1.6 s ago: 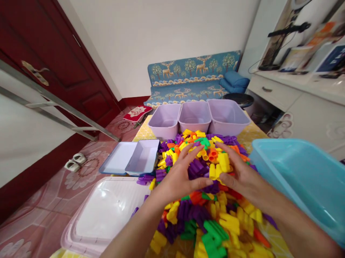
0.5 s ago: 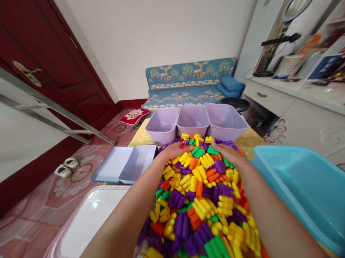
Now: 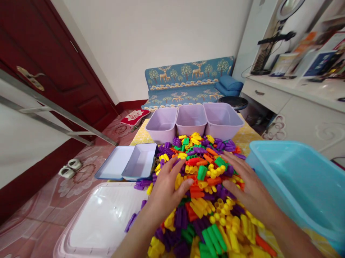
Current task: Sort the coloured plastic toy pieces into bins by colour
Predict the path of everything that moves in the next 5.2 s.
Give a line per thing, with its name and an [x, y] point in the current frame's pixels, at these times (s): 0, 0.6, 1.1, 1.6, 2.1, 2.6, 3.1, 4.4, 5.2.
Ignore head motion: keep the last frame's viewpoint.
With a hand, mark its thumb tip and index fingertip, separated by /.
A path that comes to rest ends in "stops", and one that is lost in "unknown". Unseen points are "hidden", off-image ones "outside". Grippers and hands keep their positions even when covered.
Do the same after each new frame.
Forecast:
pile of coloured plastic toy pieces: [202, 193] [206, 192] [201, 193] [205, 194] [213, 189] [206, 190] [208, 191] [204, 185] [204, 185]
green plastic toy piece: hidden hidden hidden hidden hidden hidden hidden [197, 163] [186, 156]
left hand: [192, 183]/[187, 162] [202, 244]/[205, 211] [154, 202]/[155, 184] [148, 216]/[153, 204] [174, 194]/[180, 196] [171, 224]/[176, 205] unknown
right hand: [223, 179]/[223, 157] [218, 240]/[207, 222] outside/[201, 250] outside [191, 220]/[187, 218] [255, 233]/[258, 209] [231, 210]/[242, 185] [207, 162]/[206, 158] [207, 164]/[205, 161]

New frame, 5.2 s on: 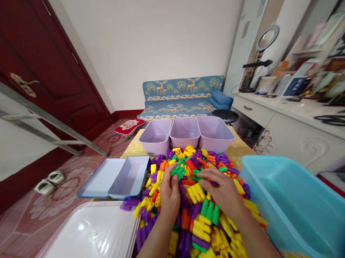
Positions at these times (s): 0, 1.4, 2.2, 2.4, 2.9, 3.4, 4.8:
green plastic toy piece: [178, 171] [219, 166] hidden hidden hidden hidden hidden
purple plastic toy piece: hidden hidden [210, 184] [204, 174] [200, 180] [199, 180] hidden
left hand: [178, 175]/[177, 165] [180, 178]/[184, 166] [191, 189]/[195, 180] [191, 189]/[192, 177] [175, 176]/[174, 163] [181, 188]/[181, 175] [181, 200]/[184, 190]
right hand: [200, 181]/[197, 177] [222, 172]/[222, 171] [211, 185]/[207, 179] [206, 178]/[204, 172] [201, 181]/[201, 179] [202, 180]/[201, 175] [189, 195]/[181, 182]

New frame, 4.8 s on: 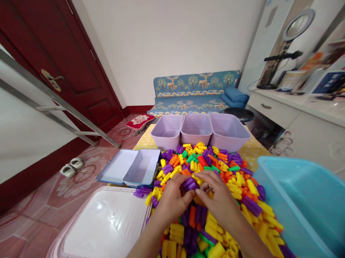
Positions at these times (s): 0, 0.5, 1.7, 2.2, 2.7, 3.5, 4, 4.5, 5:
purple plastic toy piece: hidden [206, 178] [205, 193] [207, 191] [209, 186] [212, 178] [212, 178] [210, 179] [211, 176]
purple plastic toy piece: [190, 184] [193, 177] [198, 183] [198, 183] [196, 182] [204, 186] [204, 186] [199, 190] [187, 177]
left hand: [192, 193]/[195, 184] [196, 179]/[199, 175] [196, 185]/[198, 175] [199, 188]/[200, 178] [202, 191]/[198, 173] [198, 187]/[196, 172] [196, 187]/[197, 174] [204, 200]/[206, 181] [187, 178]/[192, 174]
right hand: [200, 189]/[193, 176] [205, 180]/[203, 172] [202, 194]/[197, 175] [205, 193]/[198, 177] [206, 171]/[203, 165] [224, 138]/[222, 140] [215, 149]/[214, 145] [213, 184]/[208, 172] [215, 175]/[211, 171]

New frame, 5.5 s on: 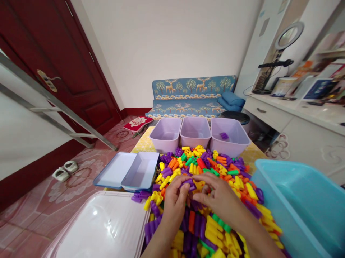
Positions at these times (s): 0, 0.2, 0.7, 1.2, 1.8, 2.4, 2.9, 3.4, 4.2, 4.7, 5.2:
purple plastic toy piece: [189, 184] [191, 188] [215, 184] [223, 138] stops
green plastic toy piece: hidden hidden hidden [211, 174] [198, 190] [213, 185] [212, 190] [212, 190] hidden hidden hidden
yellow plastic toy piece: hidden hidden hidden hidden hidden [189, 182] [188, 183] [189, 189] [194, 192] [188, 183] [192, 179]
yellow plastic toy piece: hidden hidden hidden hidden hidden hidden hidden hidden [219, 187] [213, 193] [200, 192]
left hand: [187, 183]/[191, 181] [189, 185]/[191, 177] [192, 189]/[195, 186] [188, 187]/[191, 179] [189, 194]/[194, 183] [184, 182]/[185, 181] [184, 182]/[184, 180] [182, 188]/[186, 184] [190, 200]/[203, 188] [187, 185]/[189, 178] [192, 188]/[192, 176]
right hand: [197, 189]/[193, 176] [192, 195]/[189, 189] [214, 183]/[210, 176] [212, 175]/[212, 161] [200, 195]/[194, 185] [210, 179]/[208, 175] unknown

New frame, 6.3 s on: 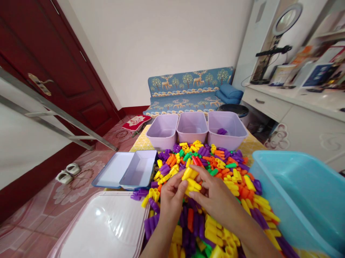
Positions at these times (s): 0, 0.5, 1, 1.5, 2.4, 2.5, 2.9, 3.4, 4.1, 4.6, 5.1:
yellow plastic toy piece: [189, 173] [180, 171] [174, 183] [174, 183] hidden hidden hidden hidden hidden hidden hidden
yellow plastic toy piece: [193, 187] [207, 170] [200, 173] [200, 173] [200, 173] [200, 173] [200, 173] [200, 173] [200, 173] [200, 173] [188, 191]
green three-tube toy piece: [221, 215] [221, 215] [221, 215] [204, 205] [189, 184] [190, 189] [193, 201] [193, 201] [299, 173] [293, 199] [293, 199]
green three-tube toy piece: hidden hidden [178, 198] [179, 199] [171, 177] [178, 171] [194, 183] [192, 184] [288, 166] [278, 183] [278, 183]
left hand: [187, 181]/[188, 171] [178, 179]/[180, 170] [177, 230]/[181, 203] [167, 212]/[181, 194] [173, 177]/[172, 175] [180, 176]/[178, 170] [192, 190]/[195, 176] [188, 188]/[192, 181] [185, 186]/[191, 182] [184, 186]/[190, 182] [186, 196]/[191, 176]
right hand: [192, 191]/[188, 167] [210, 174]/[205, 160] outside/[228, 220] [208, 222]/[201, 199] [200, 183]/[192, 181] unknown

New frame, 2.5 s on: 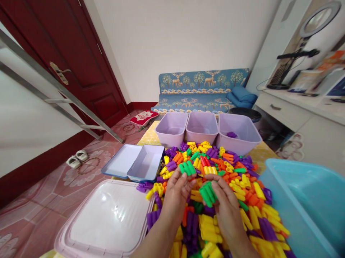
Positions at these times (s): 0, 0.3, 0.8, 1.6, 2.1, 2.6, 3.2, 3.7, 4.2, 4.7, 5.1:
yellow plastic toy piece: [210, 171] [210, 171] [210, 171] [210, 171] [210, 171] [198, 190] [191, 181] [190, 182] [187, 183] [190, 183] [193, 183]
green three-tube toy piece: [199, 189] [201, 200] [201, 200] [322, 187] [313, 212] stops
green three-tube toy piece: [188, 168] [204, 183] [201, 183] [309, 178] [297, 194] stops
yellow plastic toy piece: hidden hidden hidden hidden hidden hidden hidden hidden [203, 178] [197, 187] [200, 187]
left hand: [189, 174]/[187, 168] [201, 190]/[204, 176] [196, 187]/[201, 180] [193, 185]/[199, 182] [192, 185]/[198, 182] [192, 194]/[200, 176] [183, 187]/[189, 175] [190, 185]/[189, 187] [188, 180]/[185, 171] [195, 188]/[195, 171] [198, 188]/[196, 172]

